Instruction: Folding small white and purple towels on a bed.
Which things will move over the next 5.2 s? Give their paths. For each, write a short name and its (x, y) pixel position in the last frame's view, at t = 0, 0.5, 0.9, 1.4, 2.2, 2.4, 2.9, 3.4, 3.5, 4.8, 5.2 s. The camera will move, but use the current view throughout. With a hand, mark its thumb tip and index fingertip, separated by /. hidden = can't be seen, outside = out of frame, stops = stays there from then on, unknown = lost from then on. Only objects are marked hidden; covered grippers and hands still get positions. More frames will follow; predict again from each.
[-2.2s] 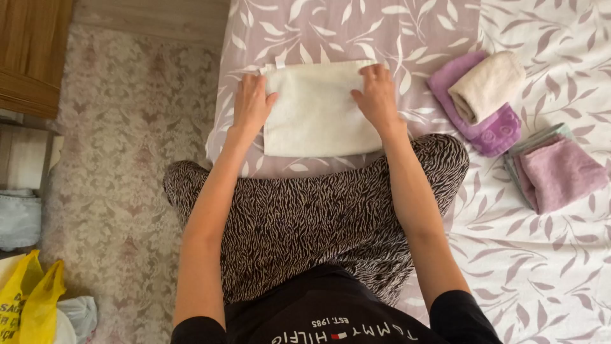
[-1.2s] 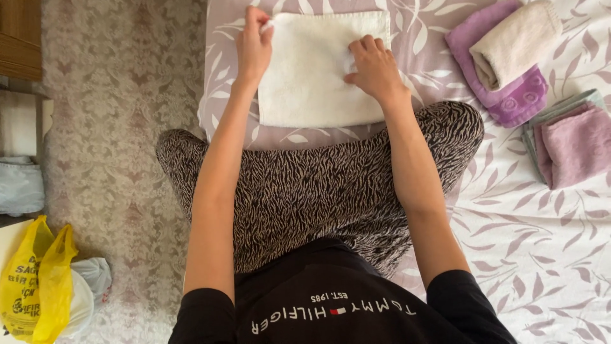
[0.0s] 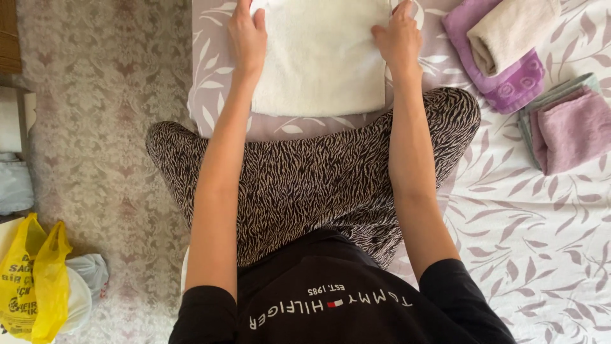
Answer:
white towel: (321, 55) (312, 51) (297, 38) (287, 53) (281, 53) (281, 51) (287, 55) (291, 52) (296, 47) (274, 56) (274, 62)
left hand: (262, 8)/outside (335, 62)/(316, 24) (301, 46)/(300, 44) (284, 75)/(279, 71) (282, 79)/(280, 78) (283, 78)/(277, 78) (291, 45)/(278, 43) (297, 44)/(284, 51) (296, 43)/(285, 46) (260, 61)/(243, 48) (258, 65)/(240, 55)
right hand: (378, 28)/(399, 10) (348, 51)/(368, 31) (311, 61)/(310, 38) (316, 52)/(317, 38) (302, 59)/(307, 38) (305, 67)/(307, 46) (307, 59)/(308, 45) (313, 55)/(309, 44) (313, 54)/(311, 44) (280, 100)/(278, 54) (278, 100)/(275, 55)

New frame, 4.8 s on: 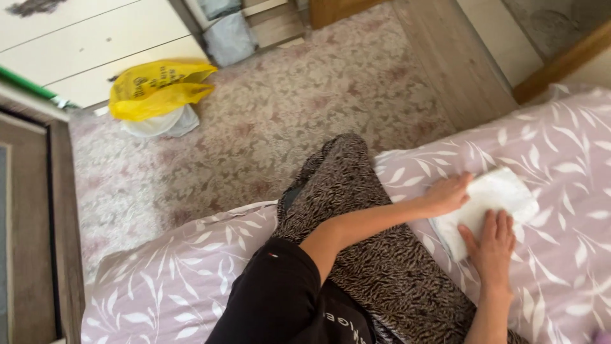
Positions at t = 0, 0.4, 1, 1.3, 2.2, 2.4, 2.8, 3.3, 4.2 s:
white towel: (485, 206) (482, 209) (481, 205) (477, 202) (479, 208) (479, 207) (486, 205) (495, 205) (476, 221)
left hand: (467, 195)/(468, 178) (467, 195)/(465, 179) (465, 192)/(464, 179) (457, 187)/(463, 180) (463, 197)/(462, 176) (463, 197)/(455, 182) (466, 189)/(456, 178) (467, 216)/(483, 201) (459, 215)/(461, 195)
right hand: (459, 228)/(492, 210) (458, 227)/(491, 209) (466, 222)/(495, 206) (471, 220)/(511, 209) (470, 225)/(512, 218) (474, 223)/(512, 215) (430, 228)/(474, 202) (484, 234)/(481, 226) (490, 230)/(488, 226)

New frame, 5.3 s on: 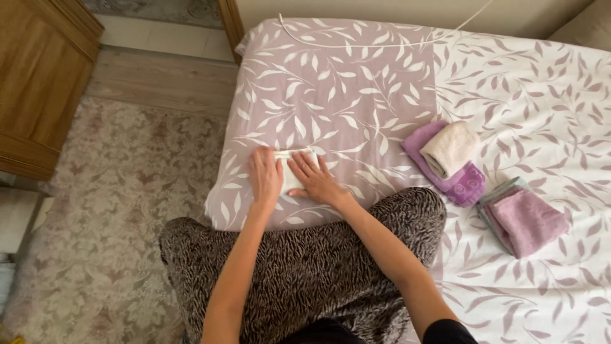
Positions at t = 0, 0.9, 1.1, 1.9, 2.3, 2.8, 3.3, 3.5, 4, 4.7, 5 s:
white towel: (291, 170) (295, 167) (297, 168) (300, 170) (312, 157) (320, 154) (371, 174) (421, 187) (519, 234) (517, 220) (517, 220)
left hand: (279, 159)/(272, 150) (289, 167)/(270, 148) (289, 163)/(269, 144) (288, 150)/(290, 146) (291, 132)/(295, 132) (304, 151)/(301, 144) (359, 164)/(354, 153) (403, 173)/(398, 160) (347, 177)/(345, 177) (369, 205)/(370, 208) (336, 192)/(338, 193)
right hand: (287, 194)/(287, 158) (300, 167)/(300, 147) (305, 166)/(318, 145) (306, 166)/(318, 145) (330, 150)/(330, 139) (344, 138)/(339, 137) (384, 160)/(386, 152) (428, 180)/(434, 174) (523, 236)/(547, 246) (421, 170)/(439, 156) (458, 155)/(467, 146)

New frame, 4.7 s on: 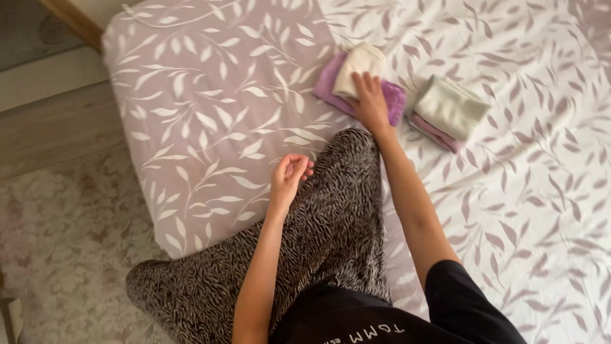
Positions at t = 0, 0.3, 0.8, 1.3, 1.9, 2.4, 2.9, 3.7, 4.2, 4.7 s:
cream towel: (359, 70) (353, 62) (222, 146) (205, 178) (206, 161) (213, 160) (209, 157) (193, 171) (198, 171) (197, 168)
left hand: (305, 161)/(309, 162) (269, 164)/(273, 163) (229, 168)/(223, 160) (195, 185)/(174, 185) (167, 192)/(153, 186) (190, 193)/(159, 189) (162, 206)/(144, 202) (176, 203)/(148, 208) (174, 207)/(146, 214) (177, 177)/(172, 179)
right hand: (344, 95)/(353, 72) (363, 65)/(369, 50) (252, 137)/(253, 116) (248, 135)/(261, 115) (263, 123)/(265, 113) (262, 134)/(259, 113) (274, 103)/(291, 80) (221, 151)/(210, 148) (238, 165)/(214, 160) (230, 189)/(211, 161)

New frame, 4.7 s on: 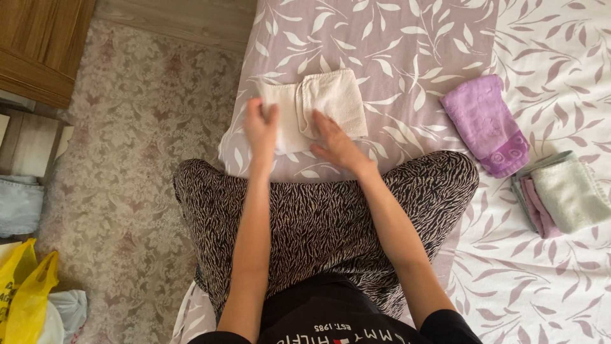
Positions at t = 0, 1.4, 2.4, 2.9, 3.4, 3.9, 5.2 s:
cream towel: (311, 111) (329, 102) (312, 108) (337, 128) (356, 119) (350, 108) (354, 112)
left hand: (278, 106)/(271, 104) (356, 131)/(339, 100) (294, 105)/(305, 104) (335, 122)/(334, 111) (341, 133)/(338, 124) (323, 98)/(326, 97) (340, 97)/(334, 94)
right hand: (312, 145)/(314, 110) (348, 107)/(368, 100) (321, 150)/(309, 123) (349, 103)/(359, 90) (375, 90)/(376, 89) (385, 89)/(378, 92) (375, 108)/(432, 73)

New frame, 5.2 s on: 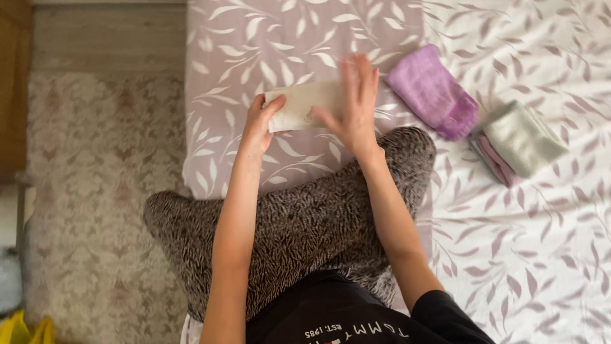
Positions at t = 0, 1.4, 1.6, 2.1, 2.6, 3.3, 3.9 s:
cream towel: (307, 105) (523, 130) stops
purple towel with patterned border: (432, 93) (432, 93) (436, 86) (303, 87) (268, 109) (276, 105) (261, 118)
left hand: (283, 95)/(280, 93) (337, 113)/(338, 113) (326, 112)/(329, 112) (267, 107)/(282, 103) (280, 115)/(280, 104) (288, 129)/(284, 118) (214, 136)/(203, 126)
right hand: (317, 98)/(359, 53) (428, 115)/(443, 90) (432, 97)/(436, 84) (330, 84)/(333, 55) (288, 110)/(282, 96) (309, 92)/(292, 102) (290, 117)/(294, 109)

